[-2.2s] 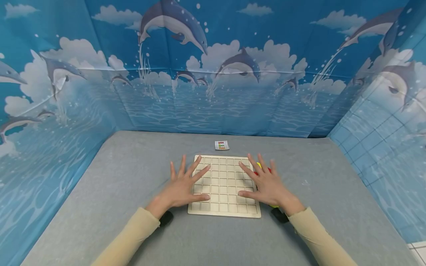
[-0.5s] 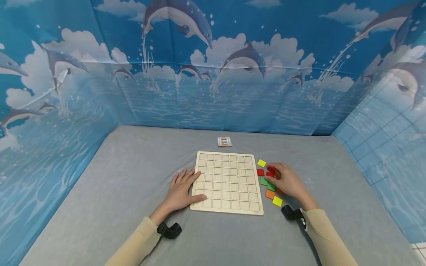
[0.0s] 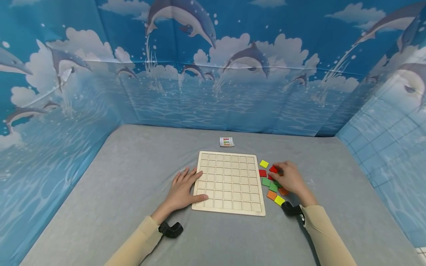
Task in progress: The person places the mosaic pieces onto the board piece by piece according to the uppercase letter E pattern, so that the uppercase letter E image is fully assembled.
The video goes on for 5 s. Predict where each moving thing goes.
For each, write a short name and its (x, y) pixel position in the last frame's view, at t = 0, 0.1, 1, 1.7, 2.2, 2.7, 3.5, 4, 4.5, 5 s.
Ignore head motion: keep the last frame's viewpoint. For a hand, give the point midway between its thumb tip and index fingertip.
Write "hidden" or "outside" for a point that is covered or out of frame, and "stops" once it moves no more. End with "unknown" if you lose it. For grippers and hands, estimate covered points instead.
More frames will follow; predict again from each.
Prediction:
red square tile: (274, 170) (274, 170) (274, 173) (263, 169) (242, 167) (231, 165) (220, 164) stops
right hand: (277, 170) (278, 170) (282, 174) (268, 170) (248, 168) (238, 165) (227, 163) (228, 163) (228, 166) (238, 172)

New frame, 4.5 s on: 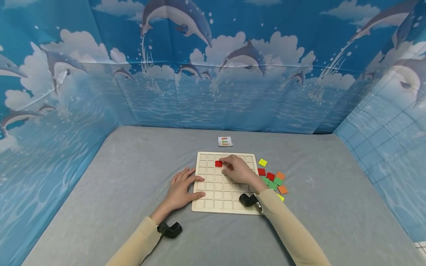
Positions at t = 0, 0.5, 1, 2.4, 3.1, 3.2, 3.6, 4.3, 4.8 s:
red square tile: (262, 172) (262, 172) hidden (263, 172) (263, 171) (262, 171) (262, 168) (241, 165) (229, 163)
right hand: (227, 166) (237, 171) (257, 169) (270, 172) (270, 171) (270, 171) (269, 169) (248, 166) (237, 163)

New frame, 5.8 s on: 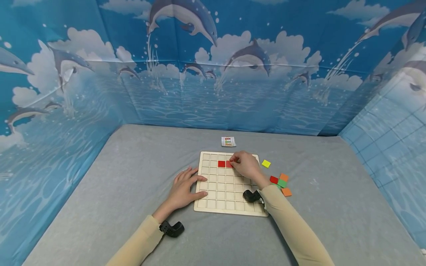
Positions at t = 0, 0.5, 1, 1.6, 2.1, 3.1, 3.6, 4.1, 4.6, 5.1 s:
red square tile: (274, 180) (274, 180) (274, 180) (274, 180) (274, 180) (274, 179) (271, 175) (256, 171) (242, 165) (238, 165)
right hand: (237, 163) (236, 165) (248, 166) (275, 167) (278, 180) (280, 180) (277, 178) (262, 174) (250, 165) (245, 164)

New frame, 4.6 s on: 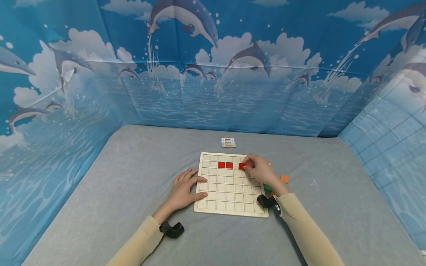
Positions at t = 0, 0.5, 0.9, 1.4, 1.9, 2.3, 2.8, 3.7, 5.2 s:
right hand: (250, 166) (245, 165) (244, 164) (244, 165) (244, 165) (244, 168) (247, 169) (268, 164) (277, 169)

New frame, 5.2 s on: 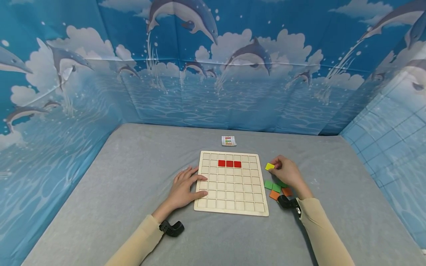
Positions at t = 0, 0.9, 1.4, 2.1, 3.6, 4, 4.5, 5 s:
yellow square tile: (270, 167) (254, 168) (232, 169) (221, 170) stops
right hand: (278, 168) (262, 169) (240, 169) (229, 169) (231, 173) (243, 177) (265, 182) (271, 185)

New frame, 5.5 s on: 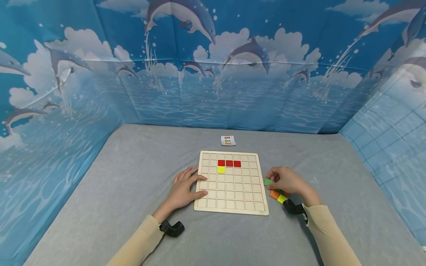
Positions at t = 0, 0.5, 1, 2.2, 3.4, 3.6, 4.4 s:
green square tile: (268, 182) (269, 181) (269, 177) (226, 176) (221, 177) stops
right hand: (273, 184) (275, 182) (275, 178) (234, 176) (229, 176) (229, 177) (240, 182)

